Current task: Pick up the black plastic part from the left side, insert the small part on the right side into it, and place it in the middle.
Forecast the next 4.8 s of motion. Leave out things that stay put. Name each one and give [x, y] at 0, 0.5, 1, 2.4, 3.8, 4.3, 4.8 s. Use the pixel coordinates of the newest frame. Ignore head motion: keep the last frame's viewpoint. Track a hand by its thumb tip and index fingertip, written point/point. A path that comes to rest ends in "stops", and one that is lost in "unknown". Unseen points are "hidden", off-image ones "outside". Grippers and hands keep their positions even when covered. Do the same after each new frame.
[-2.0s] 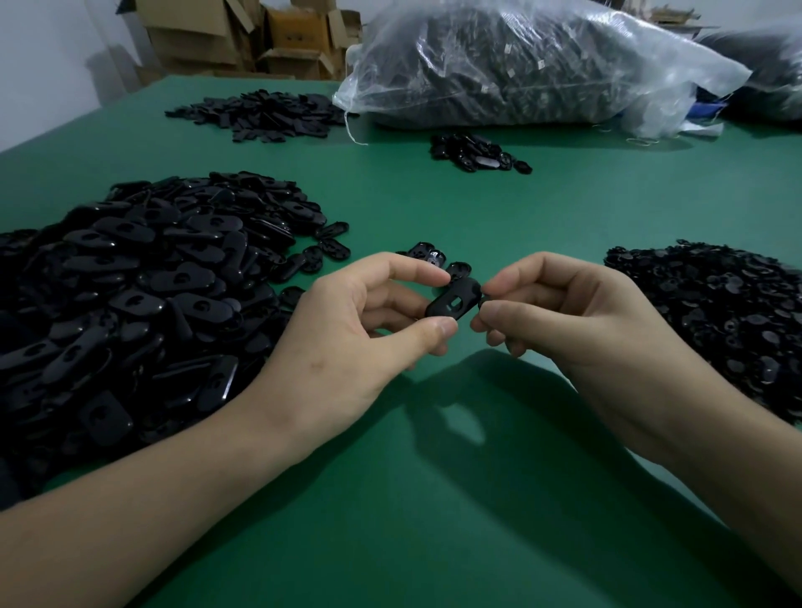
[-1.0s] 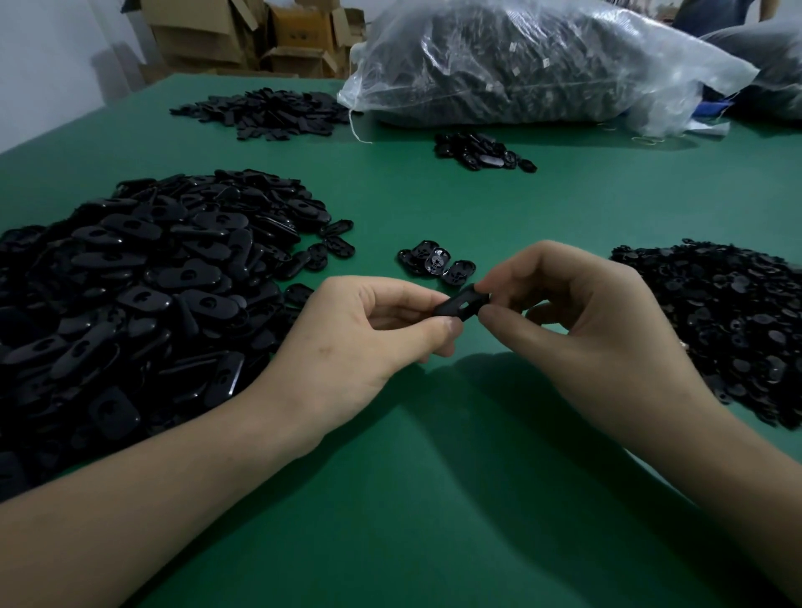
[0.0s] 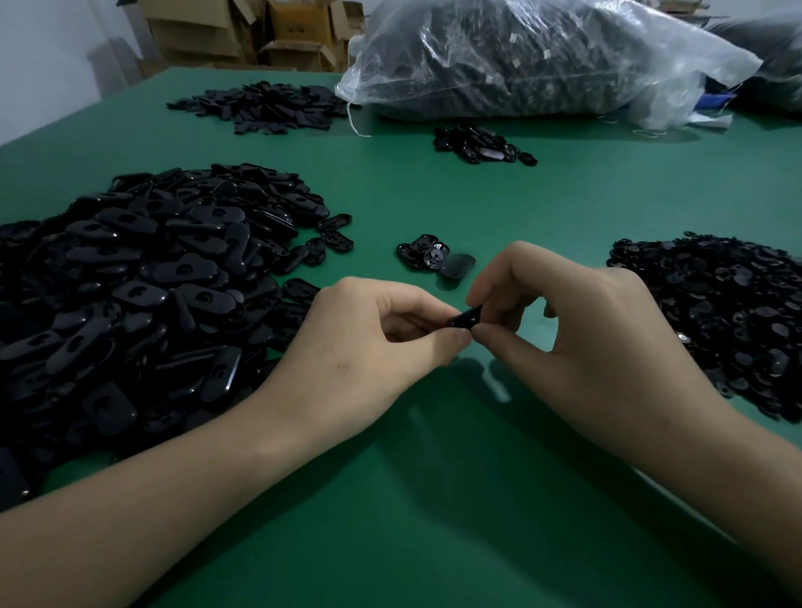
black oval plastic part: [465, 318] [471, 315] [460, 304] [465, 293] [478, 304] [459, 293] [474, 287]
left hand: [462, 339]/[467, 330] [456, 331]/[465, 332] [455, 317]/[464, 322] [457, 309]/[465, 302] unknown
right hand: [479, 331]/[474, 303] [461, 331]/[494, 300] [480, 326]/[487, 311] [477, 323]/[463, 299] [483, 337]/[469, 309] [467, 300]/[481, 299] [480, 307]/[472, 290]

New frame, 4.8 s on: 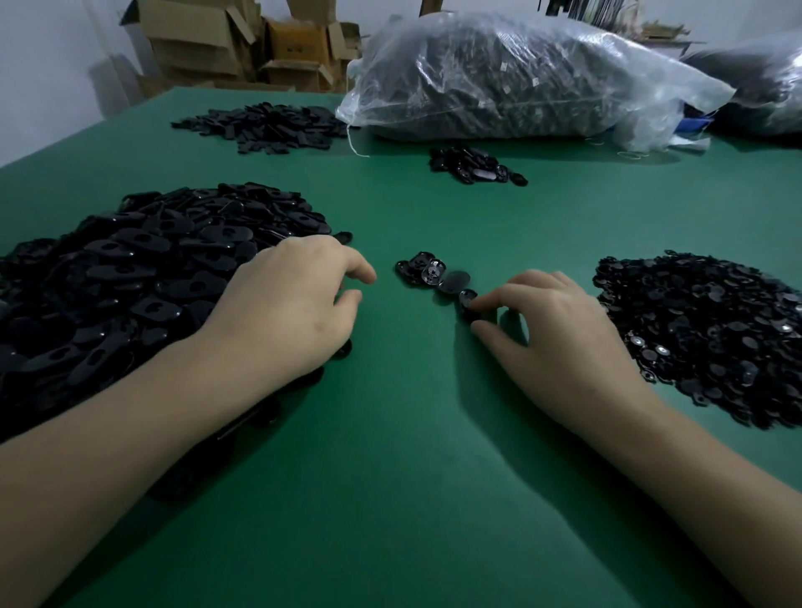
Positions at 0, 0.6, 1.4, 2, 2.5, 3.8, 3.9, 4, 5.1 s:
black oval plastic part: [469, 303] [457, 276] stops
black oval plastic part: hidden hidden [435, 299] [451, 331] [449, 334] [448, 313] [437, 317] [435, 319] [455, 321]
small black round insert: hidden hidden hidden hidden [619, 297] [479, 315] [481, 313] [481, 311] [466, 315]
left hand: [356, 282]/[376, 268] [333, 293]/[337, 288] [423, 307]/[435, 260] [451, 356]/[455, 314] [454, 363]/[452, 312] [440, 330]/[461, 291] [438, 324]/[464, 296] [436, 325]/[463, 304] [459, 346]/[469, 291]
right hand: [474, 321]/[467, 306] [467, 329]/[451, 279] [458, 316]/[457, 314] [507, 301]/[497, 298] [589, 294]/[593, 300] [492, 327]/[480, 308] [491, 326]/[482, 308] [491, 323]/[483, 305] [465, 329]/[471, 320]

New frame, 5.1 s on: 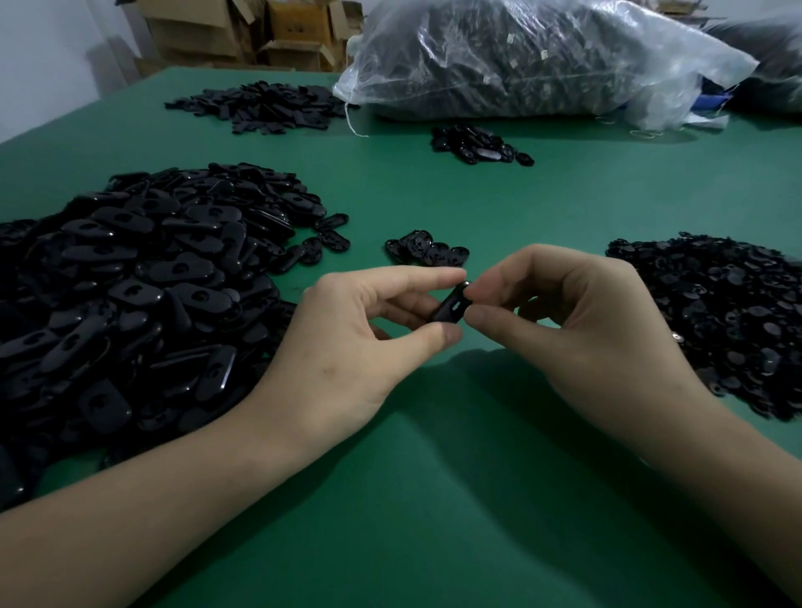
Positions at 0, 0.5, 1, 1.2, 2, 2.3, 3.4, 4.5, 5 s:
black oval plastic part: [452, 305] [457, 304] [463, 312] [467, 313] [471, 307] [459, 293] [460, 300] [464, 307] [466, 302]
left hand: [458, 331]/[468, 272] [460, 333]/[456, 292] [456, 328]/[470, 308] [455, 331]/[472, 312] [463, 331]/[466, 310] [452, 310]/[453, 290] [444, 307]/[467, 280] [445, 294]/[462, 286] [448, 310]/[466, 292]
right hand: [464, 313]/[470, 303] [465, 316]/[490, 311] [469, 326]/[495, 315] [464, 329]/[497, 309] [470, 334]/[473, 316] [469, 326]/[449, 303] [470, 329]/[447, 297] [471, 338]/[451, 306] [473, 331]/[476, 309]

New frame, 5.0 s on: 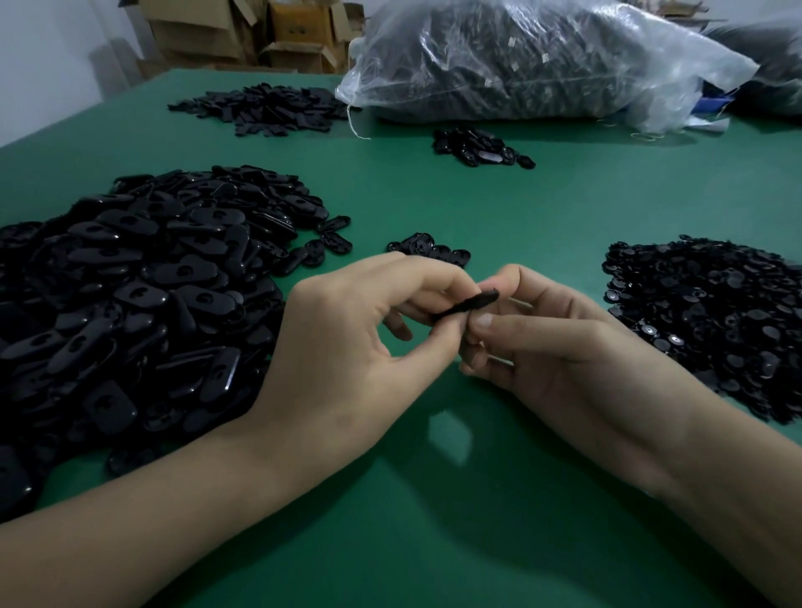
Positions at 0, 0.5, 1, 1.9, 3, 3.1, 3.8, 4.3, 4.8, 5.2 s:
black oval plastic part: [467, 305] [463, 300] [455, 297] [423, 243] [416, 241] stops
black oval plastic part: hidden hidden hidden hidden [327, 334] [327, 334] [469, 304] [447, 287] [451, 287] [457, 287]
pile of small black inserts: [710, 313] [710, 313] [710, 313] [731, 320] [762, 321] stops
left hand: [450, 313]/[468, 295] [454, 321]/[460, 288] [462, 322]/[466, 278] [455, 235]/[443, 223] [330, 320]/[344, 296] [332, 345]/[350, 315] [471, 295]/[476, 299] [441, 298]/[453, 285] [447, 308]/[453, 272] [448, 300]/[467, 265]
right hand: [475, 334]/[477, 312] [464, 308]/[471, 317] [473, 288]/[471, 303] outside/[759, 245] [504, 287]/[508, 278] [502, 296]/[504, 287] [544, 275]/[541, 257] [573, 278]/[573, 283] [573, 259]/[574, 261] [509, 268]/[508, 269]

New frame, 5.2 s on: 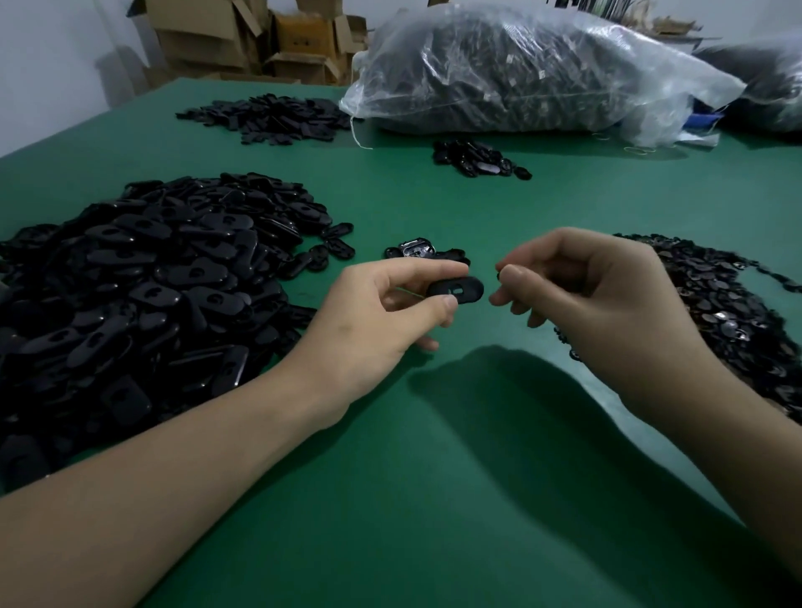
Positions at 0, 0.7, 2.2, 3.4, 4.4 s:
black oval plastic part: [455, 291] [446, 299] [462, 308] [469, 296] [470, 296]
small black round insert: [500, 273] [499, 279] [495, 286] [475, 302] hidden
left hand: [447, 303]/[465, 271] [437, 304]/[467, 256] [450, 301]/[467, 263] [480, 329]/[470, 272] [458, 314]/[478, 271]
right hand: [504, 273]/[504, 275] [510, 294]/[499, 276] [510, 297]/[494, 287] [481, 310]/[474, 311] [466, 314]/[463, 307]

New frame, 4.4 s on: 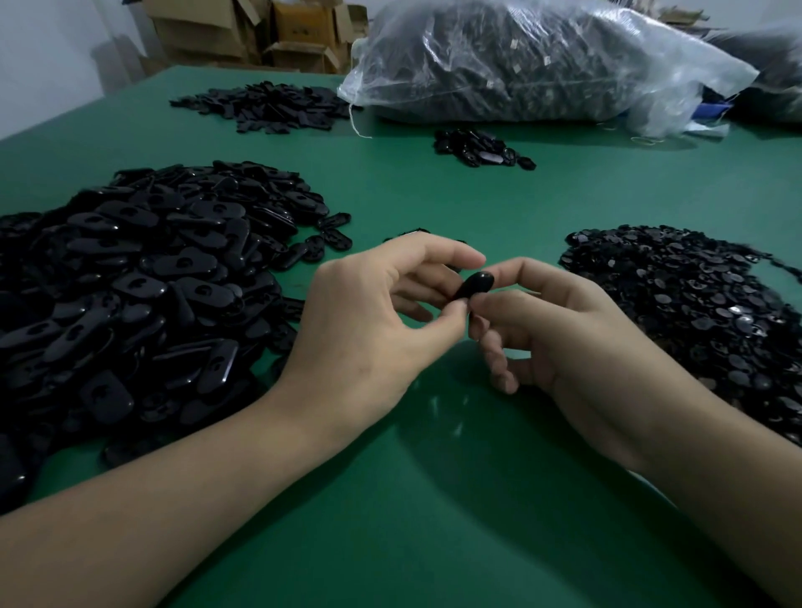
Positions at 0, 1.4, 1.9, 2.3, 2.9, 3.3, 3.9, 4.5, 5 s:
black oval plastic part: [472, 288] [480, 282] [481, 295] [480, 285] [463, 268] [438, 243] [435, 254] stops
black oval plastic part: hidden hidden hidden hidden hidden hidden [318, 300] [468, 279] [463, 280]
left hand: [459, 307]/[481, 261] [460, 285]/[480, 260] [464, 281]/[488, 271] [464, 302]/[489, 281] [440, 272]/[443, 261] [316, 323]/[319, 295] [322, 294]/[325, 282] [462, 288]/[474, 267] [449, 298]/[452, 285]
right hand: [468, 307]/[465, 300] [485, 311]/[470, 293] [485, 322]/[486, 307] [479, 294]/[492, 301] [479, 255]/[481, 278] [454, 219]/[449, 243] [490, 280]/[487, 288] [483, 269]/[467, 255] [507, 248]/[503, 252]

